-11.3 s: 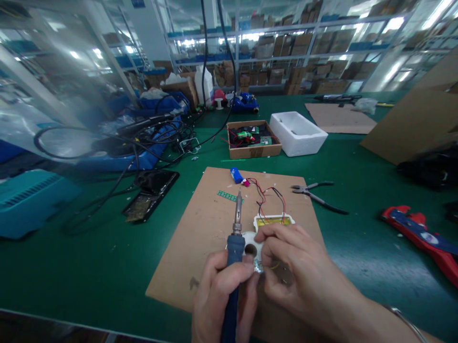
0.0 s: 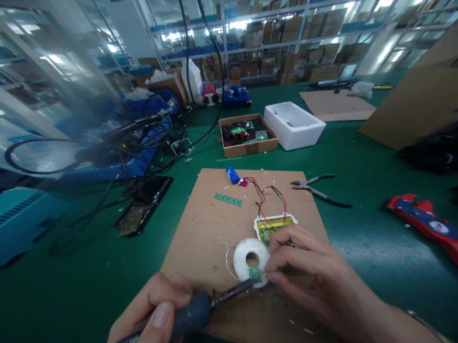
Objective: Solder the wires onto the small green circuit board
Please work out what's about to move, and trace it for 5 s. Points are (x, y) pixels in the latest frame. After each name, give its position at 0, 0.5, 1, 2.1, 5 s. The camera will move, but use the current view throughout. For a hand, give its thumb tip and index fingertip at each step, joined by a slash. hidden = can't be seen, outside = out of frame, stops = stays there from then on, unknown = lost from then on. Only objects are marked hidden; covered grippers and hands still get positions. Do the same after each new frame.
blue-handled soldering iron: hidden hidden (210, 270) (239, 266) hidden

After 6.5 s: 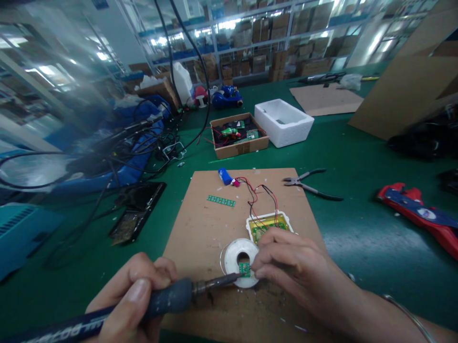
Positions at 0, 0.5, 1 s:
blue-handled soldering iron: (174, 296) (220, 255) (224, 256)
left hand: (142, 276)/(157, 293) (235, 278)/(235, 273) (236, 278)/(240, 274)
right hand: (257, 267)/(254, 275) (258, 268)/(255, 278) (262, 268)/(260, 282)

